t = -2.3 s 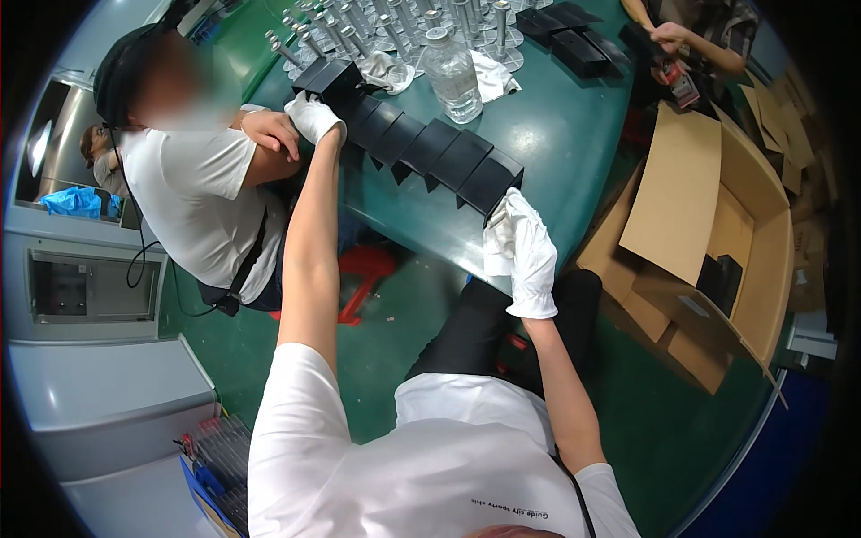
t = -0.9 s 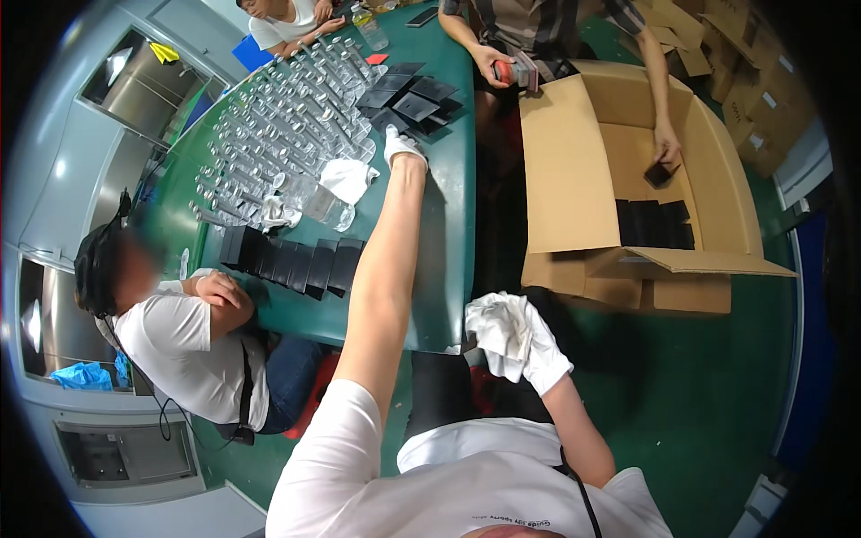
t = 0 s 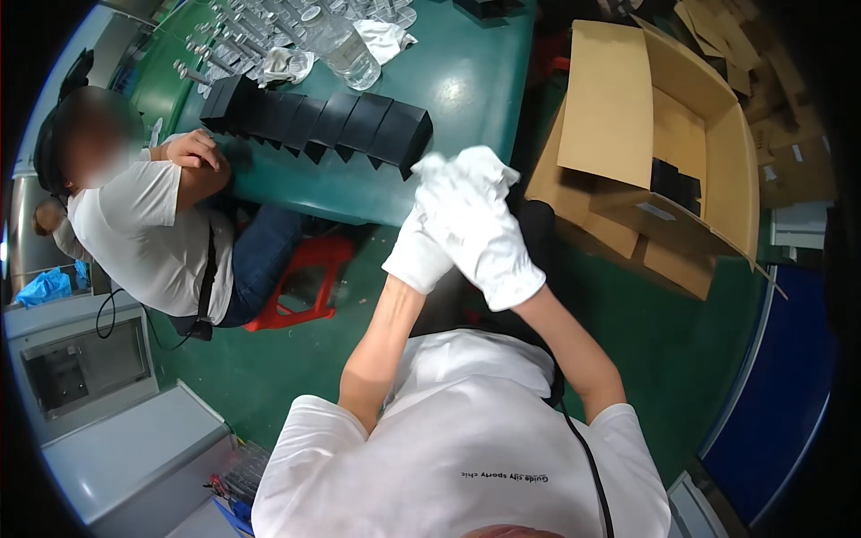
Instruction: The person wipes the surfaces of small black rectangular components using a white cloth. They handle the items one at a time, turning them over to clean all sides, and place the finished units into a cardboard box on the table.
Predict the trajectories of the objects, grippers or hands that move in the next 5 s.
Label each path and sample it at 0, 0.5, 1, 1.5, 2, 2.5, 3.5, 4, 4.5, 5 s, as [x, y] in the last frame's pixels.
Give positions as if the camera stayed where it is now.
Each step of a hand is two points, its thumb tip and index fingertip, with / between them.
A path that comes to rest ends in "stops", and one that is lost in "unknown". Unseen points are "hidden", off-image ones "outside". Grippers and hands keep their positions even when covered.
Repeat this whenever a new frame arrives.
white wiping cloth: [474, 172] [560, 227] [559, 219] [445, 252] [522, 150] [425, 253] [525, 230] [519, 213] [516, 276] [494, 270]
black rectangular component: [471, 100] [500, 209] [519, 241] [484, 212] [466, 205] [456, 194] [490, 220] [471, 208] [260, 98] [257, 101]
left hand: [435, 192]/[461, 172] [499, 242]/[502, 226] [513, 262]/[524, 248] [480, 249]/[470, 231] [475, 246]/[469, 212] [471, 254]/[462, 233] [495, 250]/[498, 246] [485, 237]/[496, 228] [271, 130]/[254, 125] [278, 145]/[264, 141]
right hand: [445, 224]/[433, 189] [594, 220]/[569, 206] [559, 219]/[546, 191] [420, 304]/[410, 274] [508, 196]/[503, 167] [420, 301]/[405, 278] [530, 246]/[522, 220] [529, 247]/[532, 235] [528, 275]/[529, 265] [494, 287]/[506, 269]

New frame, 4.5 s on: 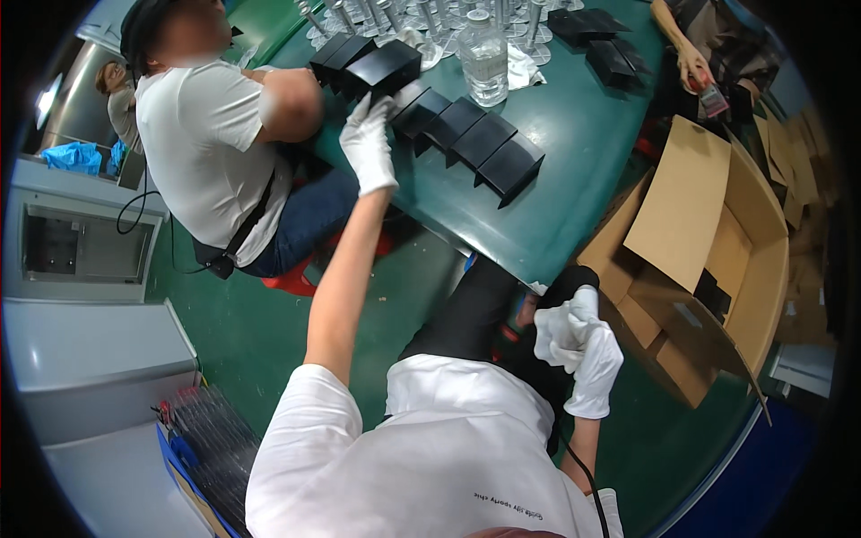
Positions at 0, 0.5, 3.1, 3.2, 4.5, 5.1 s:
white wiping cloth: [562, 331] [544, 319] [603, 270] [608, 258] [615, 281] [482, 343]
black rectangular component: hidden hidden [548, 224] [544, 224] [569, 274] [557, 258]
left hand: [383, 106]/[366, 94] [383, 123]/[368, 113] [506, 221]/[512, 227] [504, 230]/[510, 235] [524, 285]/[555, 278] [519, 291]/[536, 271]
right hand: [573, 333]/[577, 325] [537, 334]/[555, 321] [645, 270]/[605, 245] [658, 260]/[614, 235] [635, 282]/[600, 258] [486, 354]/[476, 340]

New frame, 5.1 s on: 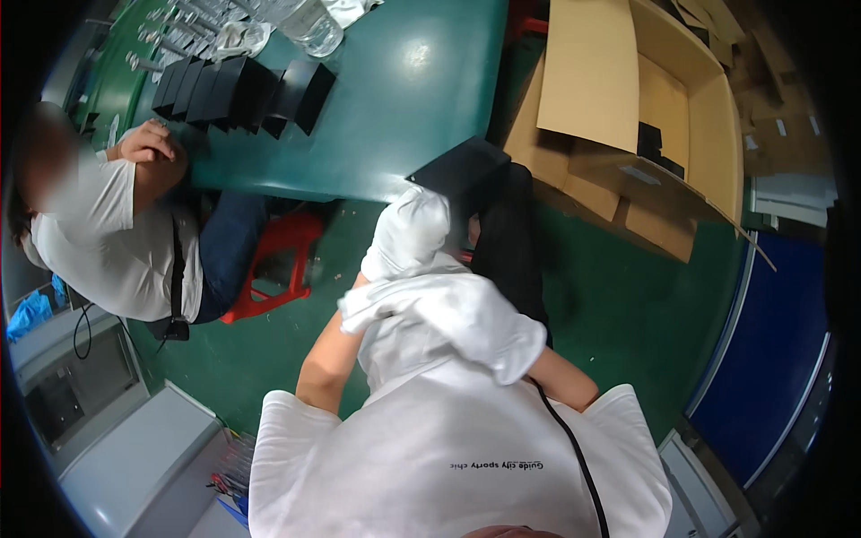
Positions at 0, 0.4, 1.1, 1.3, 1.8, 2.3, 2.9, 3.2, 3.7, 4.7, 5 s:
white wiping cloth: [404, 303] [484, 113] [523, 105] [415, 135] [483, 192] [454, 250] [471, 234] [494, 227] [532, 189] [446, 196] [518, 122]
black rectangular component: [460, 172] [432, 169] [429, 147] [446, 197] [459, 185] [266, 92] stops
black rectangular component: hidden hidden hidden hidden hidden hidden outside outside [393, 66] [406, 72] [469, 135]
left hand: [438, 222]/[447, 194] [443, 195]/[447, 181] [432, 177]/[435, 157] [447, 195]/[455, 181] [447, 196]/[452, 185] [280, 121]/[261, 123] outside outside [362, 92]/[372, 49] [369, 94]/[398, 86] [457, 176]/[455, 163]
right hand: [413, 313]/[396, 303] [458, 166]/[456, 130] [530, 146]/[491, 97] [439, 155]/[429, 144] [498, 238]/[476, 201] [482, 266]/[468, 250] [479, 254]/[474, 237] [492, 250]/[488, 228] [532, 168]/[524, 191] [501, 162]/[466, 161] [518, 130]/[504, 114]

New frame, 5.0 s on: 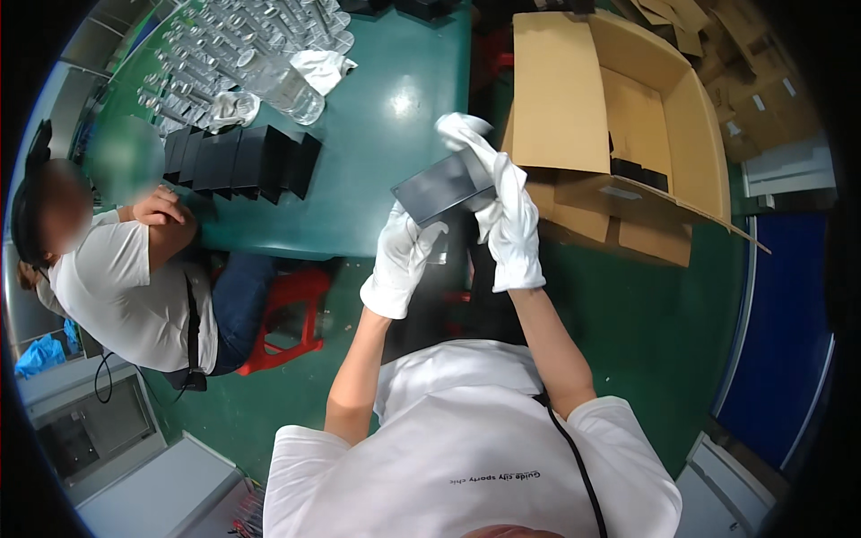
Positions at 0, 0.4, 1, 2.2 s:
white wiping cloth: [490, 168] [461, 162] [400, 233] [447, 214]
black rectangular component: [444, 188] [426, 201] [422, 184] [408, 203]
left hand: [440, 226]/[438, 214] [430, 224]/[436, 209] [426, 239]/[419, 223] [391, 228]/[381, 213]
right hand: [489, 177]/[478, 162] [445, 197]/[446, 159] [430, 240]/[432, 208] [483, 190]/[450, 189]

